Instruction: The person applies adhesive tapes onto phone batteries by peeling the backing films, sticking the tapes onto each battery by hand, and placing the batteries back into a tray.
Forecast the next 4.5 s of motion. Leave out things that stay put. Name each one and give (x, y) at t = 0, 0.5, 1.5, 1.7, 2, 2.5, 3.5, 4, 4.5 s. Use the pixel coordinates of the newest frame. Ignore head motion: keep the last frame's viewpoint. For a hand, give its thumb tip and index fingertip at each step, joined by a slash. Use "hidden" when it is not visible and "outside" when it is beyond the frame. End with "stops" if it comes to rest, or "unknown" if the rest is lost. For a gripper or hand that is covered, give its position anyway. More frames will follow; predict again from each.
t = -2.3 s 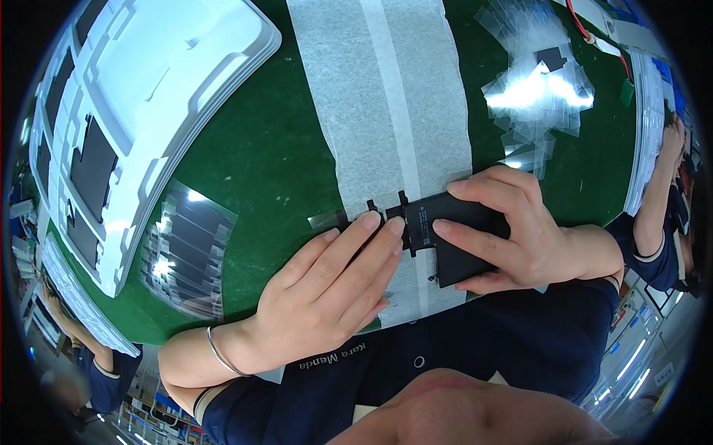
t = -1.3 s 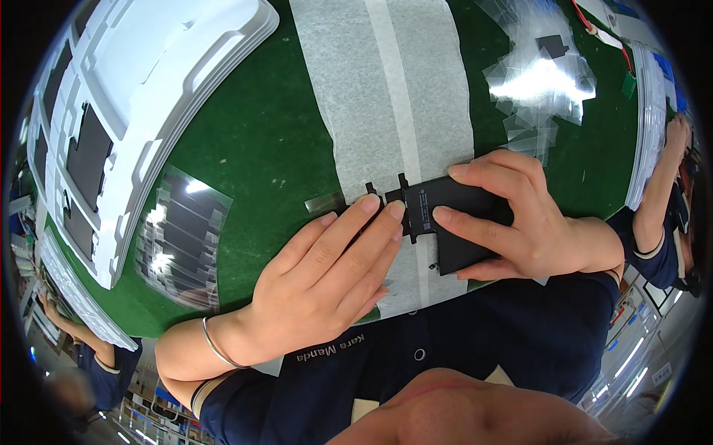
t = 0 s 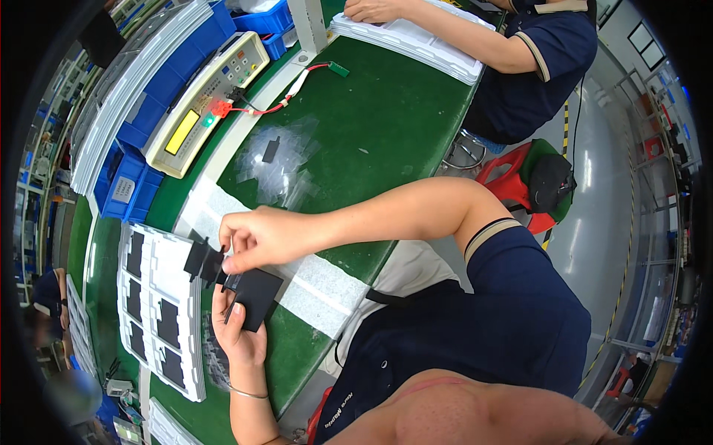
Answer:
black L-shaped phone battery: (254, 294) (289, 333) (284, 336) (286, 331) (265, 311) (279, 332) (276, 327) (272, 340) (271, 343)
black adhesive tape on clear backing: (204, 261) (256, 262) (277, 251) stops
left hand: (239, 304)/(227, 272) (286, 351)/(265, 326) (280, 337)/(269, 342) (281, 332)/(270, 340) (338, 335)/(250, 329) (283, 340)/(233, 333) (281, 335)/(233, 347) (277, 351)/(263, 329) (274, 350)/(272, 325)
right hand: (233, 268)/(235, 253) (279, 255)/(291, 246) (298, 326)/(290, 318) (293, 328)/(281, 326) (278, 313)/(269, 313) (284, 317)/(275, 298) (285, 308)/(266, 297) (275, 322)/(266, 314) (288, 332)/(253, 322)

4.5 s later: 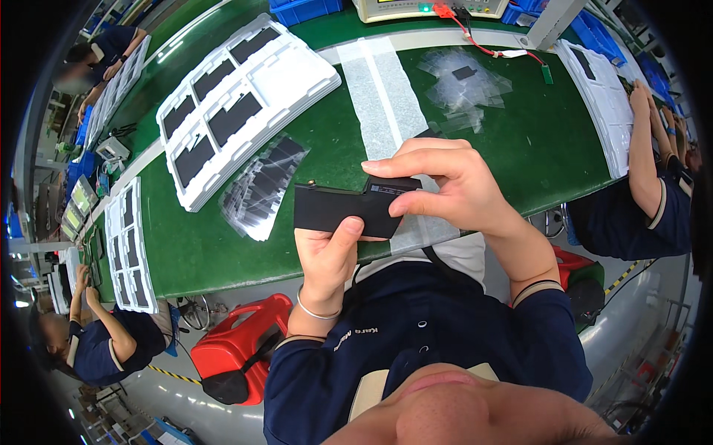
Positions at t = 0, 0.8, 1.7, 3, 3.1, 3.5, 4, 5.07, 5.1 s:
left hand: (351, 216)/(362, 193) (346, 212)/(348, 188) (345, 209)/(356, 180) (350, 213)/(361, 178) (353, 211)/(365, 178) (363, 220)/(363, 186) (364, 219)/(369, 188) (358, 220)/(359, 191) (358, 221)/(361, 191)
right hand: (390, 210)/(373, 171) (388, 167)/(393, 166) (395, 159)/(386, 159) (428, 175)/(422, 162) (430, 179)/(419, 160) (422, 168)/(422, 156) (408, 172)/(419, 165) (389, 176)/(392, 170) (391, 175)/(392, 172)

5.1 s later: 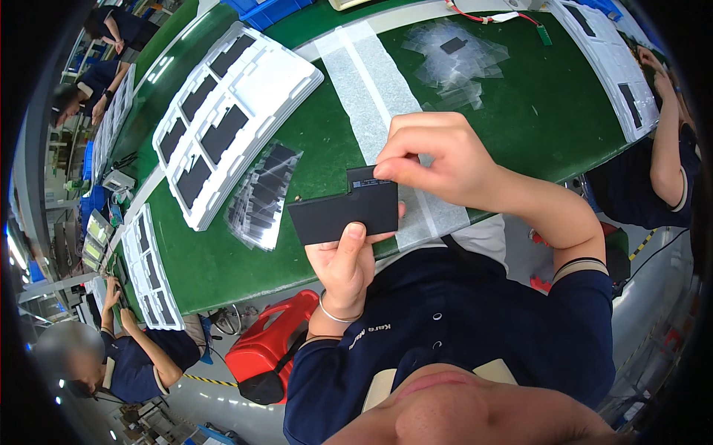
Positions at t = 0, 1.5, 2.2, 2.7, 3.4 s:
black L-shaped phone battery: (348, 210) (304, 174) (256, 87) stops
black adhesive tape on clear backing: hidden (430, 139) (413, 136) (402, 134) (413, 152)
left hand: (357, 222)/(357, 189) (300, 185)/(291, 174) (341, 108)/(335, 89) (400, 128)/(398, 122) (407, 148)/(404, 135)
right hand: (382, 172)/(385, 167) (417, 168)/(411, 143) (449, 213)/(437, 212) (421, 126)/(421, 113) (435, 82)/(441, 84)

